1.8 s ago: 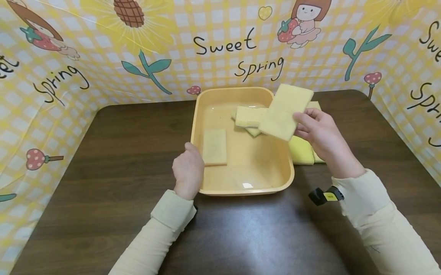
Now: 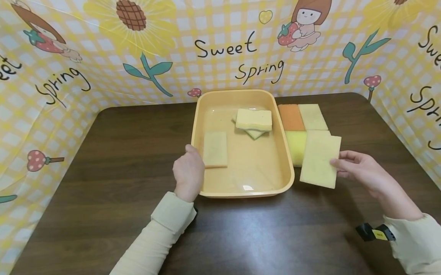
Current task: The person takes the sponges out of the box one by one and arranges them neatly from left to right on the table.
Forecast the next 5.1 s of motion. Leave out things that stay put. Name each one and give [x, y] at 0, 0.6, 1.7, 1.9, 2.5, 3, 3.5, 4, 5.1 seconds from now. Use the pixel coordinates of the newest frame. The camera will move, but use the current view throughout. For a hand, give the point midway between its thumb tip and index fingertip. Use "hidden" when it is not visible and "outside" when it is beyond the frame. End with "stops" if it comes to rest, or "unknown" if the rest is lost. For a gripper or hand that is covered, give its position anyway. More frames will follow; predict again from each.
flat pale yellow sponge: [320, 160] [312, 177] [308, 186] stops
right hand: [320, 160] [314, 174] [309, 186] [309, 186] [309, 185] [309, 185] [309, 185] [310, 185] [312, 178]

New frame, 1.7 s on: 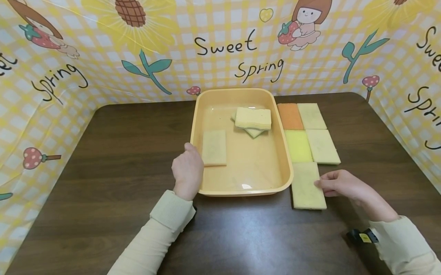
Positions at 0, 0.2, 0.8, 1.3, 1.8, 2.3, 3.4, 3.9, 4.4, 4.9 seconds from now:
right hand: [307, 185] [307, 185] [307, 184] [307, 184] [308, 184] [308, 184] [310, 177] [310, 155] [286, 134] [257, 126]

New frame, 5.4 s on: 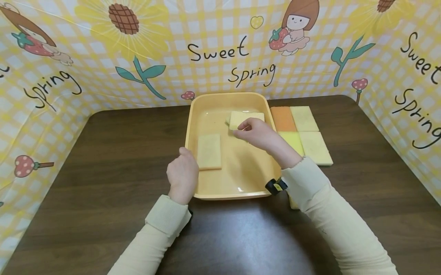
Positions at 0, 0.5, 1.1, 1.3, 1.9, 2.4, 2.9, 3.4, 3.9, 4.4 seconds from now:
right hand: [229, 131] [217, 140] [215, 145] [214, 148] stops

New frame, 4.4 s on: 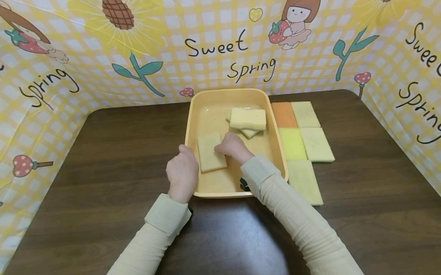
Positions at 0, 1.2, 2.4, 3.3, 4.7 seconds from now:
flat pale yellow sponge: [212, 152] [214, 141] [211, 126] [241, 116] [295, 134]
right hand: [214, 147] [212, 138] [213, 119] [248, 107] [298, 123]

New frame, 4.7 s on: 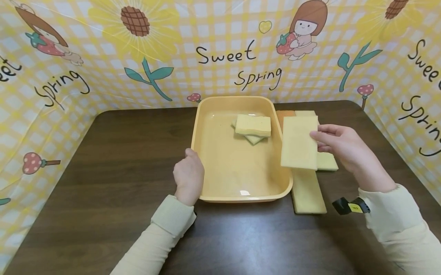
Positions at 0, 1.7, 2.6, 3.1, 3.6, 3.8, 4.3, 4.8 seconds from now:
flat pale yellow sponge: [300, 142] [342, 187] [338, 192] stops
right hand: [304, 131] [345, 175] [338, 181] [336, 183] stops

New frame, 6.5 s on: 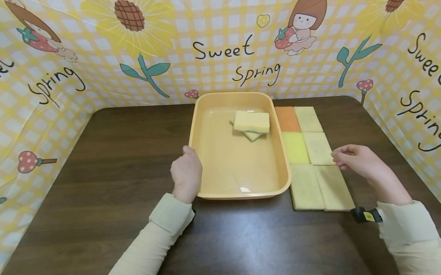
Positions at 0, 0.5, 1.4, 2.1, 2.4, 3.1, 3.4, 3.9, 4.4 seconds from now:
right hand: [323, 153] [297, 134] [252, 113] [250, 112] [252, 114] [251, 119] [251, 119] [250, 127] [248, 125]

